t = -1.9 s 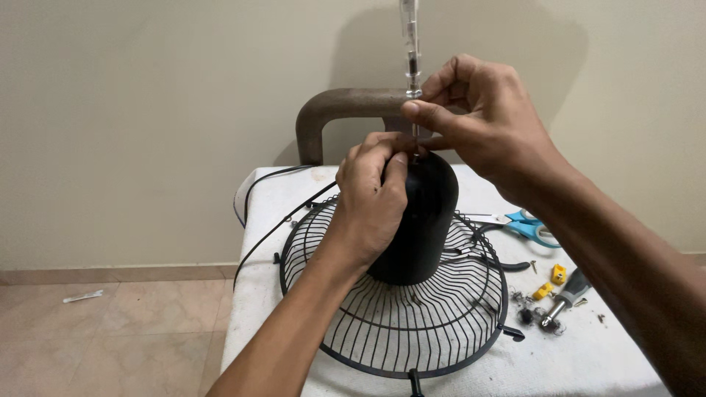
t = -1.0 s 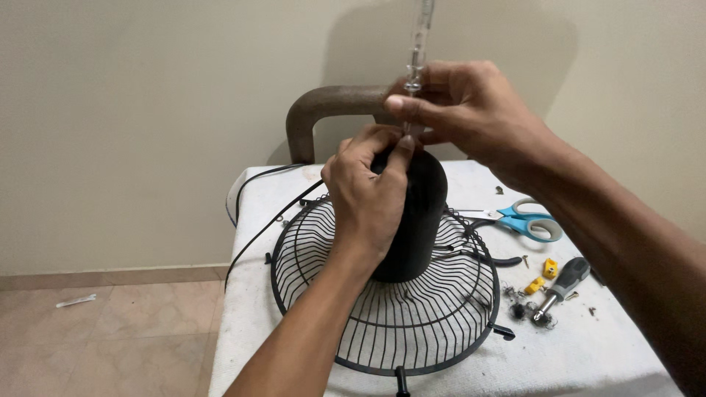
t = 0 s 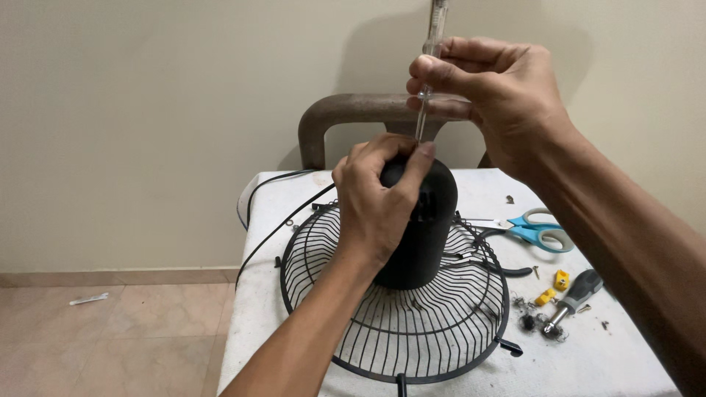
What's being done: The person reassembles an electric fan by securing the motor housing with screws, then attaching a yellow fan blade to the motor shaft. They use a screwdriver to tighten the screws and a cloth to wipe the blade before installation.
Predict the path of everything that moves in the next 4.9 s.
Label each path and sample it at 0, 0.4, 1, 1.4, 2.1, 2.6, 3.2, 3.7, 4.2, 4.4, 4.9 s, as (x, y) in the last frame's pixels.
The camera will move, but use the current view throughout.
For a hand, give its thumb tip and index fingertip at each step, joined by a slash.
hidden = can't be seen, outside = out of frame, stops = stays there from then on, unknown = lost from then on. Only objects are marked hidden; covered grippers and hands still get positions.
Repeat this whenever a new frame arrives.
clear-handled tester screwdriver: (429, 68) (425, 68) (417, 69) (428, 68) (420, 69) (411, 76) (420, 77) (425, 75) (418, 76) (421, 74) (426, 74)
right hand: (425, 71)/(423, 60) (452, 38)/(408, 7) (429, 52)/(423, 42) (439, 32)/(402, 15) (422, 37)/(399, 13) (409, 62)/outside (415, 62)/(419, 10) (422, 41)/(410, 18) (431, 55)/(409, 5) (425, 53)/outside (420, 64)/(411, 14)

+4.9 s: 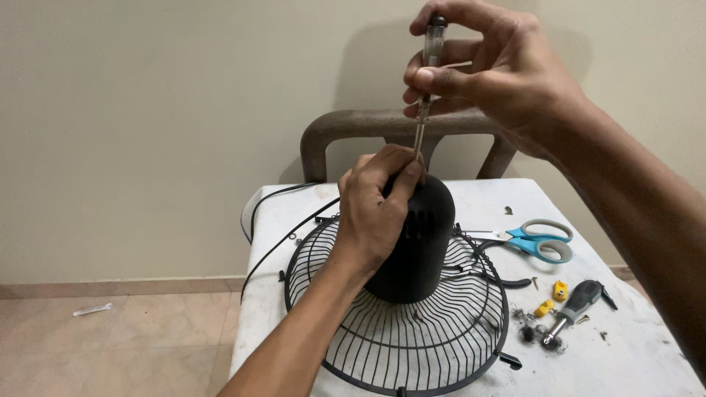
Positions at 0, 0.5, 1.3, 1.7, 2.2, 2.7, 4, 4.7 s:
left hand: (415, 162)/(425, 172) (409, 129)/(423, 123) (429, 105)/(448, 119) (425, 103)/(449, 122) (414, 101)/(440, 130) (431, 102)/(439, 128) (420, 107)/(440, 143) (434, 111)/(436, 118)
right hand: (421, 79)/(411, 30) (427, 76)/(422, 27) (441, 48)/(408, 7) (439, 62)/(407, 38) (418, 73)/(426, 45) (419, 65)/(404, 46) (423, 51)/(403, 16) (442, 66)/(417, 13)

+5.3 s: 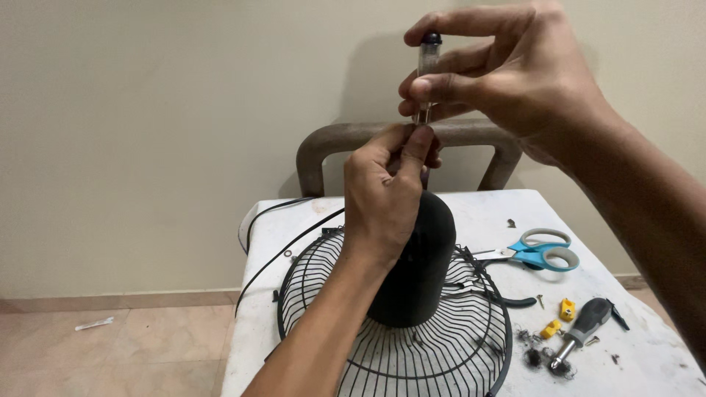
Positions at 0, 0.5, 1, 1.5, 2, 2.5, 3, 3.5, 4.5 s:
clear-handled tester screwdriver: (425, 107) (406, 143) (453, 109) (524, 128) (547, 222) (523, 219) (557, 131) (481, 130) (424, 113)
small silver housing screw: hidden (438, 218) (423, 196) (437, 213) (437, 213) (437, 213) (437, 213) (437, 213) (411, 200)
left hand: (422, 126)/(441, 153) (412, 141)/(437, 172) (443, 198)/(448, 191) (452, 217)/(444, 195) (475, 282)/(424, 179) (473, 277)/(419, 176) (485, 268)/(440, 201) (469, 228)/(440, 203) (448, 207)/(425, 191)
right hand: (422, 86)/(414, 38) (405, 130)/(404, 93) (471, 87)/(460, 79) (547, 114)/(531, 104) (516, 186)/(501, 193) (509, 185)/(497, 166) (614, 103)/(569, 111) (561, 51)/(499, 116) (455, 30)/(416, 74)

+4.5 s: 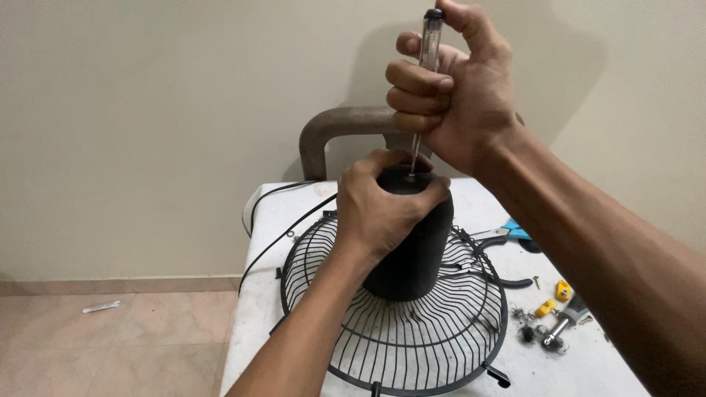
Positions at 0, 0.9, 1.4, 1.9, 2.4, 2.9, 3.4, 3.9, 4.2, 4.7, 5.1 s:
clear-handled tester screwdriver: (424, 90) (420, 93) (414, 92) (430, 97) (408, 94) (424, 90) (413, 91) (413, 93) (413, 94) (422, 100) (418, 92)
left hand: (446, 184)/(424, 170) (446, 187)/(424, 174) (444, 185)/(427, 180) (448, 190)/(429, 177) (441, 184)/(425, 178) (443, 186)/(429, 179) (420, 166)/(422, 172) (438, 181)/(424, 178) (443, 182)/(427, 180) (438, 185)/(425, 180) (446, 176)/(419, 165)
right hand: (455, 7)/(416, 52) (439, 2)/(441, 49) outside/(433, 63) outside/(438, 60) (412, 4)/(436, 50) outside/(434, 61) (435, 6)/(415, 62) (431, 5)/(444, 67) (430, 10)/(432, 66) (448, 24)/(422, 67) (429, 69)/(400, 66)

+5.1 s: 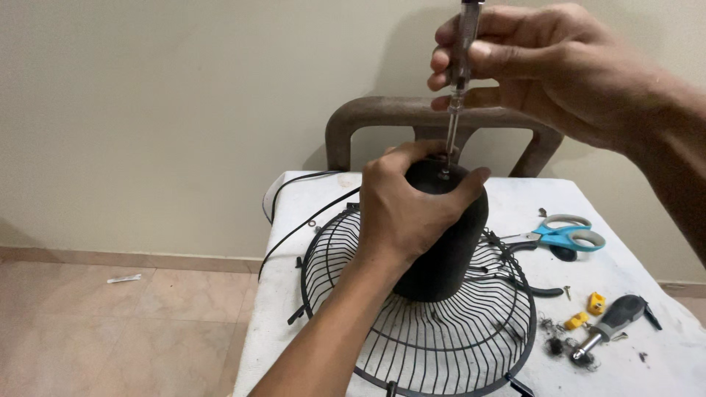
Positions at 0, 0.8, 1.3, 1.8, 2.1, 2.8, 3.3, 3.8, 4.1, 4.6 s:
clear-handled tester screwdriver: (459, 82) (469, 83) (468, 84) (460, 80) (468, 80) (466, 82) (461, 82) (481, 79) (474, 83) (492, 81)
left hand: (484, 177)/(452, 163) (471, 127)/(472, 118) (463, 130)/(471, 120) (461, 130)/(474, 152) (465, 130)/(479, 150) (467, 121)/(481, 139) (463, 124)/(479, 146) (455, 131)/(475, 151) (459, 123)/(476, 149) (492, 113)/(485, 116)
right hand: (475, 54)/(440, 52) (490, 62)/(446, 32) (467, 70)/(461, 47) (479, 57)/(436, 39) (479, 55)/(442, 42) (462, 59)/(451, 43) (468, 52)/(465, 35) (493, 42)/(460, 14) (481, 56)/(465, 41) (454, 65)/(492, 50)

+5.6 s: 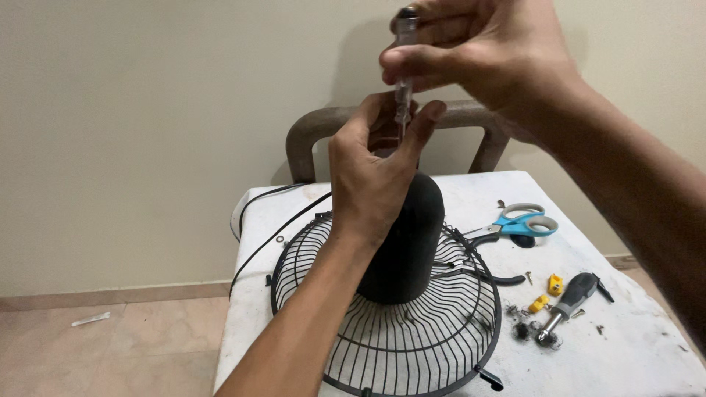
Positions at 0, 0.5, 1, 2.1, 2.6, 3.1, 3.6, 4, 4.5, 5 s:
clear-handled tester screwdriver: (404, 86) (407, 87) (394, 89) (419, 89) (417, 90) (417, 89) (410, 89) (413, 89) (414, 91) (406, 89)
left hand: (421, 109)/(422, 122) (416, 105)/(429, 130) (412, 104)/(412, 113) (417, 110)/(426, 126) (415, 114)/(428, 129) (424, 111)/(423, 115) (417, 112)/(424, 134) (424, 112)/(425, 122) (417, 110)/(424, 137) (425, 112)/(425, 127)
right hand: (400, 61)/(415, 29) (414, 58)/(395, 39) (411, 61)/(386, 45) (391, 80)/(423, 47) (419, 69)/(398, 51) (404, 77)/(408, 49) (408, 71)/(403, 42) (401, 82)/(426, 57) (414, 79)/(403, 55) (394, 83)/(414, 54)

